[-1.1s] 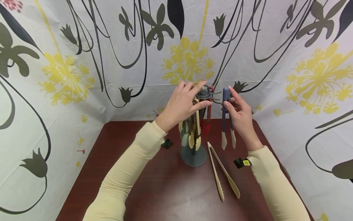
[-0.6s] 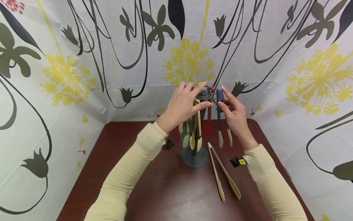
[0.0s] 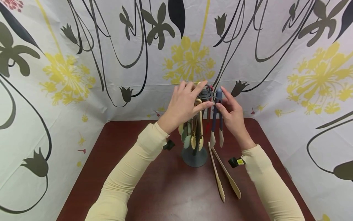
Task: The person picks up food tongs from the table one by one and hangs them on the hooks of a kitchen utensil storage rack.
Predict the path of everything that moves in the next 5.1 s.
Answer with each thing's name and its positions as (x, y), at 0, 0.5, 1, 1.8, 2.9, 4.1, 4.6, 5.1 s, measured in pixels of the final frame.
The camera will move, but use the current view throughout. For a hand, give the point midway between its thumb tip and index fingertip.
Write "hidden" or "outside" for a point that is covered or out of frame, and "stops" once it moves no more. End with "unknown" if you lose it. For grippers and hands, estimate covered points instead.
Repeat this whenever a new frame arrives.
blue tongs with grey tips: (217, 118) (214, 119) (212, 119) (212, 117) (212, 113) stops
long beige tongs: (223, 171) (223, 171) (223, 171) (223, 171) (223, 171) (230, 168) (233, 161) (233, 156)
right hand: (222, 96) (220, 98) (220, 98) (219, 97) (222, 142) (227, 145) (232, 131) (230, 128)

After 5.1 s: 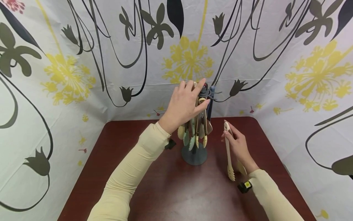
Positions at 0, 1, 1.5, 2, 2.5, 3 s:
long beige tongs: (231, 152) (224, 114) (220, 114) (217, 113) stops
right hand: (228, 126) (225, 87) (220, 89) (218, 90) stops

